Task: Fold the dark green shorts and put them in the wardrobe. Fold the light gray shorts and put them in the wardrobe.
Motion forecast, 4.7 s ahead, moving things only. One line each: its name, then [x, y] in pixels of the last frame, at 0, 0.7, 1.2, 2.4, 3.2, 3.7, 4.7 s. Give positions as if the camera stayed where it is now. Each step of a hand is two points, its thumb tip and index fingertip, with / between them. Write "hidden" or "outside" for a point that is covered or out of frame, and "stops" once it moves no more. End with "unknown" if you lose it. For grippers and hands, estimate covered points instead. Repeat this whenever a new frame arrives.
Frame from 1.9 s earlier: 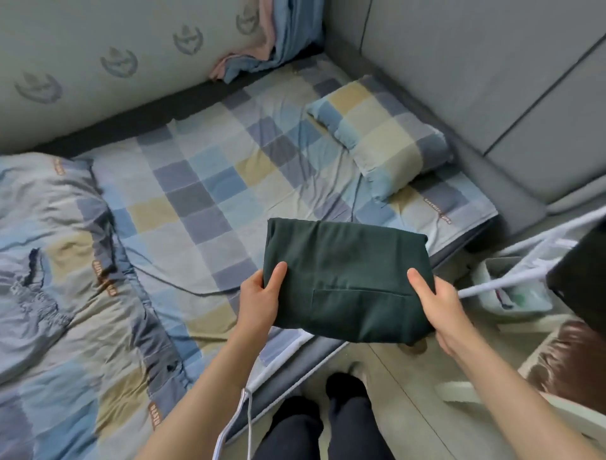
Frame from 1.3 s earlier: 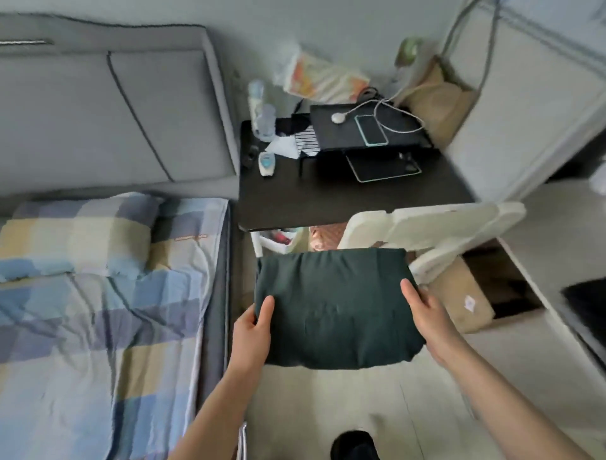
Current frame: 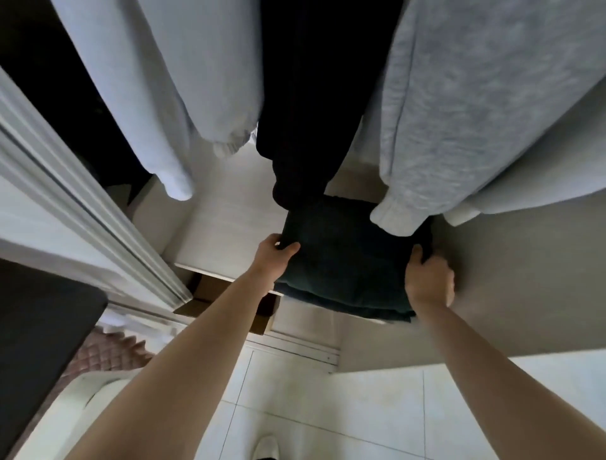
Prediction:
left hand: [298, 242]/[290, 239] [296, 255]/[289, 247] [288, 273]/[277, 251] unknown
right hand: [422, 246]/[429, 259] [401, 271]/[416, 257] [392, 280]/[410, 254] unknown

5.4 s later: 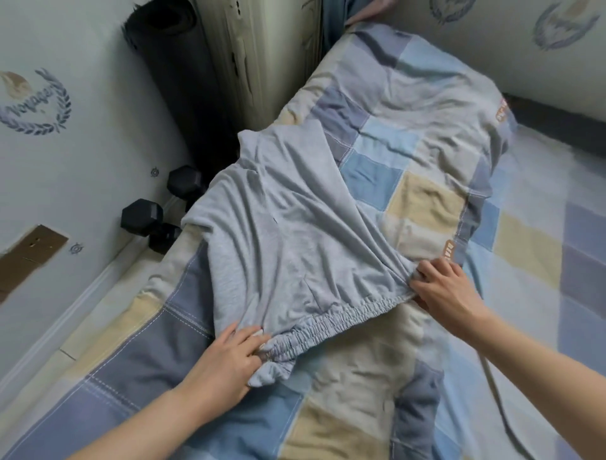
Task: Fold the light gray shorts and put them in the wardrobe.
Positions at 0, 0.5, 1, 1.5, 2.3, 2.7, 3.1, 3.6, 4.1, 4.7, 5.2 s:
light gray drawstring shorts: [289, 251] outside hidden hidden hidden outside outside outside outside outside outside
left hand: [233, 408]/[244, 387] outside unknown
right hand: [425, 306]/[425, 292] outside unknown

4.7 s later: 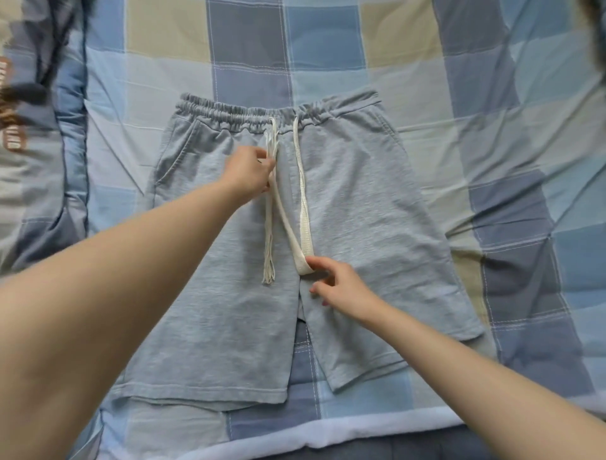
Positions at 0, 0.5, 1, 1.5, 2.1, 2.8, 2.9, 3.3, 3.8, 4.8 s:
light gray drawstring shorts: [295, 247] [290, 246] [288, 247] [301, 249] [251, 256] [207, 267] [208, 269] [211, 261] [206, 255] [205, 228]
left hand: [275, 161]/[275, 163] [323, 279]/[335, 250] [440, 278]/[467, 243] [483, 300]/[471, 299] [229, 337]/[230, 332] [116, 368]/[130, 345] [131, 354]/[123, 337] [128, 333]/[123, 326] [132, 322]/[112, 334] [110, 343]/[98, 317]
right hand: [317, 286]/[305, 256] [441, 262]/[448, 264] [475, 319]/[487, 321] [408, 157]/[418, 164] [294, 133]/[309, 128] [162, 129]/[174, 121] [172, 110]/[188, 92] [204, 94]/[195, 96] [176, 104]/[191, 100] [287, 222]/[280, 208]

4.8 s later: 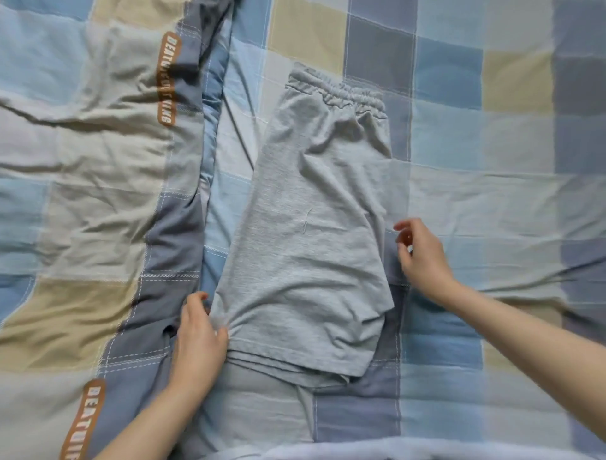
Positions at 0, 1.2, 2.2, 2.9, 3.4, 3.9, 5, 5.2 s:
light gray drawstring shorts: [312, 232] [318, 236] [310, 235] [309, 229] [336, 306] [343, 282] [371, 351] [360, 328]
left hand: [217, 329]/[207, 301] [310, 416]/[322, 416] [313, 395]/[313, 397] [234, 289]/[265, 281] [286, 415]/[330, 392] [279, 362]/[283, 370] [310, 369]/[323, 369] [289, 325]/[285, 331]
right hand: [403, 245]/[397, 230] [403, 328]/[398, 324] [341, 307]/[350, 292] [328, 318]/[306, 307] [408, 405]/[376, 393] [404, 327]/[404, 321] [439, 373]/[422, 368] [440, 304]/[426, 310]

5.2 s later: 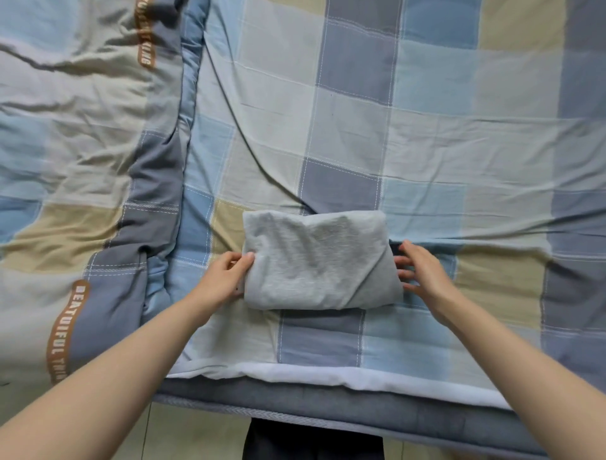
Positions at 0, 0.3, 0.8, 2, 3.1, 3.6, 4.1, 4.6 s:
light gray drawstring shorts: [320, 261] [315, 254] [317, 251] [337, 270] hidden hidden hidden hidden
left hand: [253, 254]/[252, 262] [251, 232]/[247, 245] [241, 223]/[229, 217] [295, 267]/[279, 234] unknown
right hand: [399, 240]/[388, 248] [370, 224]/[380, 235] [397, 212]/[411, 205] [384, 266]/[401, 220] unknown

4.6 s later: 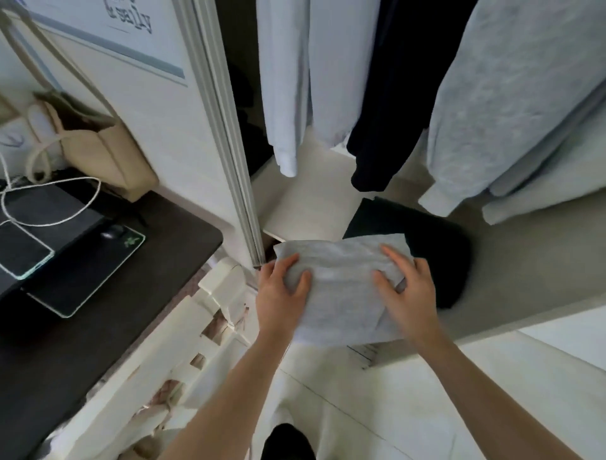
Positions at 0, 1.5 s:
light gray drawstring shorts: [344, 289] [398, 246]
left hand: [307, 269]/[297, 252] [378, 239]/[369, 210]
right hand: [374, 272]/[383, 246] [432, 245]/[457, 234]

